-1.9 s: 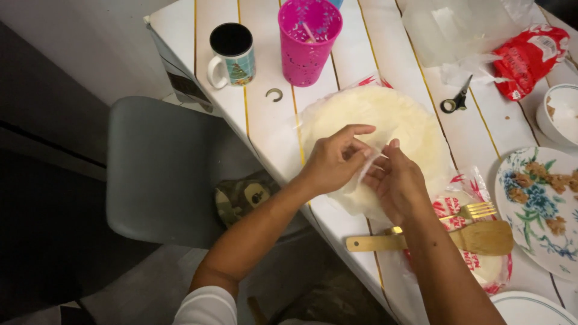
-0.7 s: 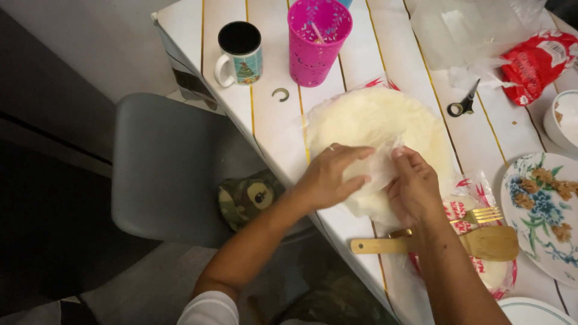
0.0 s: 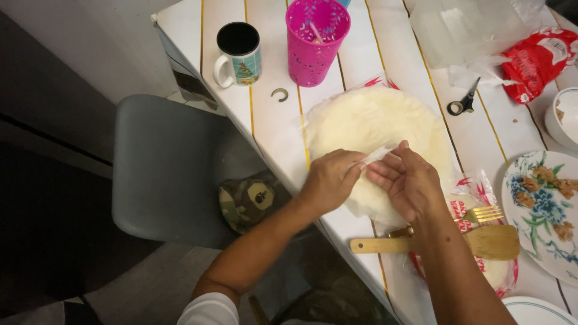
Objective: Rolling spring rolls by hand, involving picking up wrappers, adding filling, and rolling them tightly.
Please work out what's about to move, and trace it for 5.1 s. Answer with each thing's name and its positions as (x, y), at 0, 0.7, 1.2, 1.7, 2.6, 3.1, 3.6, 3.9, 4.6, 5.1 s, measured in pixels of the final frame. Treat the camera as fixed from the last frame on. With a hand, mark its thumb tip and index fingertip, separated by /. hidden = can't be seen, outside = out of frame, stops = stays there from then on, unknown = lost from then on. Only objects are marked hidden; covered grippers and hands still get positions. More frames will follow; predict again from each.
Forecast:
thin translucent spring roll wrapper: (375, 162) (371, 160) (372, 158) (370, 156) (366, 148) (367, 145) (367, 135) (364, 134) (374, 108) (406, 67)
left hand: (362, 165)/(367, 159) (359, 155)/(363, 153) (358, 157)/(363, 156) (358, 149)/(363, 146) (344, 129)/(349, 119) (349, 127)/(355, 120) (349, 116)/(354, 105) (351, 116)/(358, 104) (370, 81)/(377, 72) (396, 49)/(406, 37)
right hand: (403, 144)/(392, 152) (384, 150)/(387, 150) (380, 158)/(387, 152) (378, 150)/(388, 149) (380, 158)/(390, 153) (381, 149)/(394, 146) (384, 155)/(400, 147) (379, 165)/(378, 139) (377, 171)/(365, 157) (377, 173)/(366, 158)

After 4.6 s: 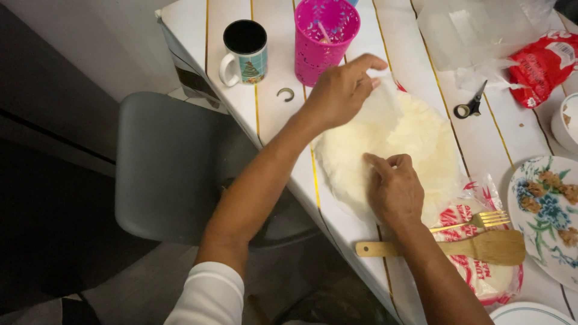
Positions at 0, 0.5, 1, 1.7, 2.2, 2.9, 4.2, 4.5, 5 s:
thin translucent spring roll wrapper: (377, 108) (412, 67) (424, 170) outside outside outside outside outside outside
left hand: (374, 81)/(381, 72) (402, 49)/(412, 37) (495, 142)/(519, 133) outside outside outside outside outside outside
right hand: (379, 172)/(367, 157) (379, 173)/(368, 158) (461, 197)/(466, 154) outside outside outside outside outside outside

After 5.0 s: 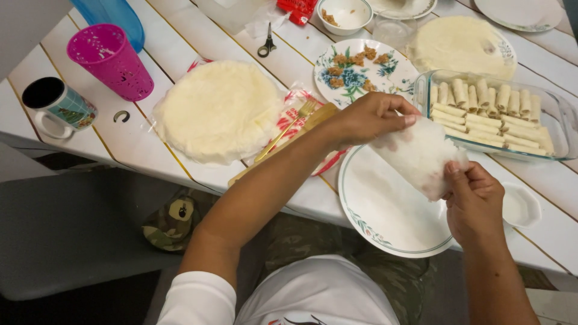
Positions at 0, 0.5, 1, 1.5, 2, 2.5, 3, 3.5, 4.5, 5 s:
thin translucent spring roll wrapper: (419, 155) (423, 152) (398, 191) (397, 194) (395, 194) (392, 188) (395, 188) (397, 183) (395, 210) (397, 203)
left hand: (415, 119)/(418, 123) (424, 124)/(422, 120) (390, 200)/(384, 201) (384, 219)/(373, 220) (383, 218)/(374, 216) (376, 218)/(375, 208) (381, 204)/(380, 203) (386, 192)/(384, 190) (400, 185)/(414, 155) (405, 165)/(406, 168)
right hand: (451, 165)/(446, 172) (449, 165)/(451, 161) (435, 211)/(427, 198) (434, 222)/(428, 210) (424, 226)/(421, 215) (421, 217)/(418, 209) (420, 214)/(438, 195) (410, 226)/(419, 210) (428, 203)/(427, 201) (424, 213)/(434, 195)

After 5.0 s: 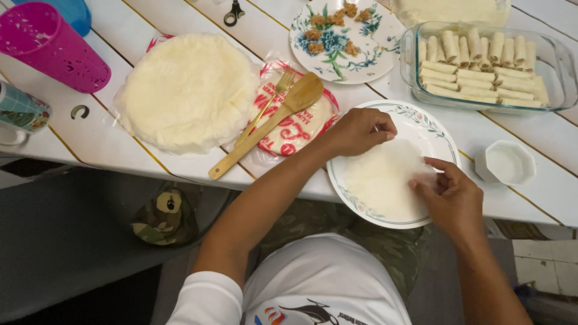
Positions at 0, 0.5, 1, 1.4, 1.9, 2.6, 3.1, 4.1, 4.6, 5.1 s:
thin translucent spring roll wrapper: (387, 176) (390, 173) (390, 165) (390, 165) (389, 164) (385, 161) (384, 162) (386, 167) (405, 145) (430, 145)
left hand: (392, 135)/(394, 137) (402, 140)/(397, 143) (392, 130)/(387, 136) (389, 128)/(382, 136) (378, 138)/(382, 123) (364, 156)/(374, 117) (361, 154)/(372, 122) (404, 141)/(406, 142) (411, 111)/(411, 113) (405, 122)/(411, 115)
right hand: (415, 183)/(425, 163) (422, 166)/(431, 146) (425, 156)/(433, 143) (417, 165)/(429, 139) (421, 161)/(432, 134) (415, 157)/(426, 135) (411, 159)/(423, 137) (402, 165)/(416, 141) (419, 162)/(427, 157) (470, 159)/(465, 155)

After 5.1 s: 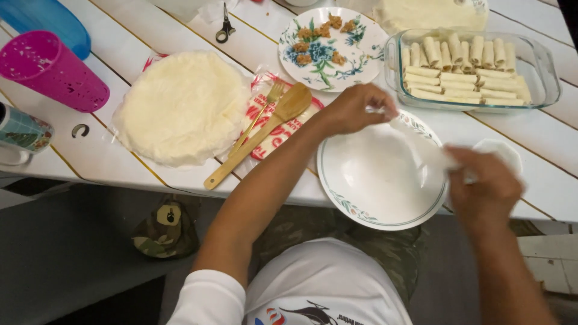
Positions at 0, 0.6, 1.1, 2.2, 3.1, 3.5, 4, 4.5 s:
thin translucent spring roll wrapper: (415, 144) (372, 170) (370, 173) (374, 163) stops
left hand: (390, 123)/(395, 116) (347, 140)/(359, 138) (362, 148)/(371, 118) (376, 136)/(382, 122) (369, 133)/(375, 127) (357, 121)/(366, 105) (356, 199)/(351, 185) (357, 202)/(346, 196)
right hand: (455, 156)/(450, 153) (389, 202)/(382, 195) (387, 194)/(397, 172) (404, 163)/(411, 151) (410, 162)/(413, 152) (410, 162)/(421, 146) (408, 161)/(426, 142) (425, 175)/(428, 171)

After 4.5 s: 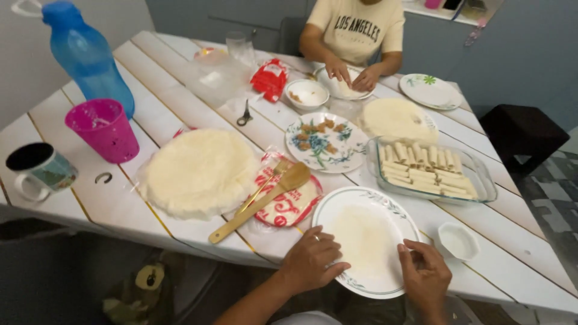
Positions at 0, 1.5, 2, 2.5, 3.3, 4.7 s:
right hand: (404, 247)/(405, 243) (417, 250)/(414, 251) (417, 250)/(413, 249) (408, 245)/(405, 248) (413, 246)/(409, 245) (402, 249)/(408, 240)

